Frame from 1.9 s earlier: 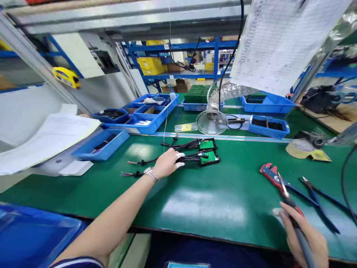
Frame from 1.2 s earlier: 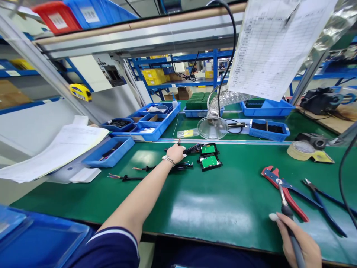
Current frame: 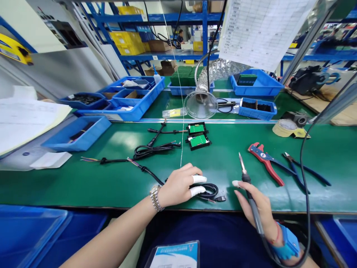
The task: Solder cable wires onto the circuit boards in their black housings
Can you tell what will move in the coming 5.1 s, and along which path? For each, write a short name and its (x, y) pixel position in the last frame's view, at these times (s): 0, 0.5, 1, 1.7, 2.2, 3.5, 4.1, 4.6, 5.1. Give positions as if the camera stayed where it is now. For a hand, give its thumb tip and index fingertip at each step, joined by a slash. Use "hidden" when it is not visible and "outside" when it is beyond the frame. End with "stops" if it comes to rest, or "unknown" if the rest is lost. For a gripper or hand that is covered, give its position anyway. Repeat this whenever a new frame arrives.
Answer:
soldering iron: (250, 197) (241, 201) (231, 205) (235, 198) (236, 196) (229, 177) (223, 178) (238, 179) (230, 178)
coiled black power cable: (194, 190) (189, 199) (178, 195) (184, 187) (185, 187) (184, 181) (181, 180) (183, 185) (183, 186)
left hand: (203, 189)/(205, 182) (187, 204)/(195, 191) (158, 198)/(165, 190) (175, 187)/(180, 176) (206, 193)/(209, 189) (206, 176)/(206, 178) (206, 178)/(205, 182) (207, 186)/(209, 186) (208, 189)/(208, 190)
right hand: (238, 193)/(238, 185) (231, 203)/(228, 190) (224, 213)/(219, 196) (226, 200)/(223, 186) (226, 199)/(225, 186) (218, 175)/(220, 163) (214, 177)/(214, 167) (223, 180)/(227, 167) (216, 181)/(218, 169)

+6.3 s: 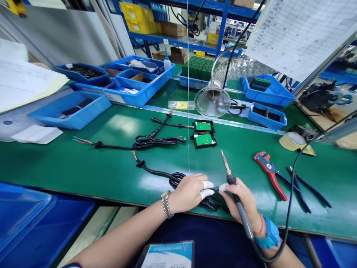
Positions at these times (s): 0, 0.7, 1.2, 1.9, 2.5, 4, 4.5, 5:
soldering iron: (237, 198) (248, 204) (261, 222) (273, 222) (266, 220) (266, 233) (264, 232) (264, 229)
coiled black power cable: (189, 185) (188, 187) (188, 185) (198, 189) (198, 189) stops
thin solder wire: (189, 97) (189, 97) (189, 97) (201, 101) (203, 105) (203, 107) stops
left hand: (214, 192)/(214, 192) (219, 203)/(217, 203) (220, 221)/(222, 220) (209, 186)/(210, 188) (211, 187)/(211, 189) (212, 186)/(212, 187) stops
right hand: (225, 193)/(224, 191) (228, 205)/(236, 193) (241, 224)/(249, 215) (264, 218)/(259, 208) (256, 213)/(250, 205) (253, 227)/(251, 216) (252, 226)/(249, 215) (251, 223)/(248, 213)

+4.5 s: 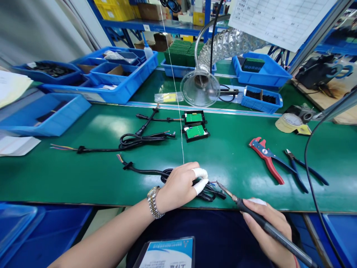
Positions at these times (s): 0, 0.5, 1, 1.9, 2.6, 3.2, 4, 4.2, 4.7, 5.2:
soldering iron: (259, 220) (259, 217) (259, 217) (262, 202) (262, 202) (261, 202) (265, 204) (264, 211) (264, 215) (306, 170)
thin solder wire: (176, 93) (177, 93) (178, 94) (177, 95) (177, 95) (177, 95) (172, 96) (175, 97) (173, 97) (170, 85)
right hand: (248, 215)/(243, 205) (246, 211)/(242, 202) (246, 211)/(242, 202) (252, 196)/(246, 190) (251, 196)/(244, 189) (251, 196)/(245, 189) (254, 200)/(249, 192) (252, 208)/(248, 197) (251, 211)/(247, 199) (289, 163)/(290, 155)

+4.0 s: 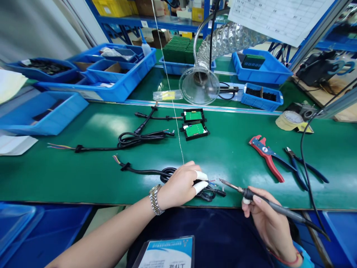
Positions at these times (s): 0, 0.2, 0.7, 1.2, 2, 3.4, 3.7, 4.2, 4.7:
soldering iron: (265, 203) (265, 210) (264, 213) (306, 168) (273, 197) (267, 202) stops
thin solder wire: (170, 93) (174, 94) (171, 94) (167, 82) (165, 84) (179, 91) stops
left hand: (207, 184)/(208, 184) (207, 184)/(207, 184) (207, 184)/(207, 183) (201, 178)/(209, 179) (207, 197)/(210, 200) (206, 185)/(209, 185) (207, 185)/(209, 186) stops
right hand: (254, 198)/(249, 190) (252, 206)/(248, 195) (251, 209)/(247, 197) (290, 161)/(290, 153) (260, 194)/(254, 188) (254, 201)/(250, 194) stops

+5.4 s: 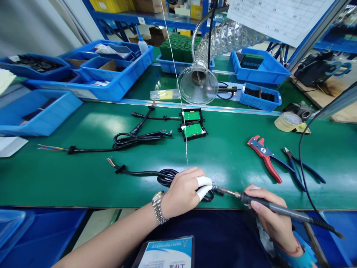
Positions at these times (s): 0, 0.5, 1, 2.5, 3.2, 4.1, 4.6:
soldering iron: (265, 205) (268, 206) (263, 230) (251, 225) (257, 224) (264, 223) (269, 223)
thin solder wire: (180, 93) (174, 93) (162, 94) (161, 96) (162, 96) (132, 97) (140, 94)
left hand: (209, 185)/(212, 184) (207, 185)/(209, 186) (206, 187)/(207, 185) (203, 182)/(201, 192) (204, 182)/(199, 192) (205, 186)/(202, 185) (205, 185)/(203, 185)
right hand: (251, 203)/(247, 196) (255, 204)/(250, 197) (255, 225)/(247, 216) (246, 215)/(239, 208) (252, 216)/(245, 207) (258, 218)/(251, 209) (259, 215)/(252, 207)

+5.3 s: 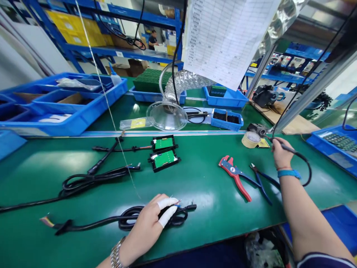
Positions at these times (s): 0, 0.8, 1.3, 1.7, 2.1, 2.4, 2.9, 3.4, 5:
soldering iron: (247, 168) (260, 137) (260, 137) (260, 137) (260, 137) (260, 137) (260, 137) (260, 137) hidden
coiled black power cable: (151, 217) (151, 214) (146, 218) (145, 220) (145, 219) (145, 219) (145, 219) (144, 220) (129, 202)
blue-handled side cutters: (262, 177) (260, 174) (261, 173) (202, 211) (192, 213) (192, 212) (192, 213) (192, 213) hidden
left hand: (176, 208)/(180, 206) (176, 206)/(180, 204) (176, 207)/(179, 208) (175, 206)/(177, 212) (175, 206)/(178, 210) (175, 206)/(178, 210) (175, 206)/(178, 210) (175, 207)/(177, 212) (125, 204)/(130, 196)

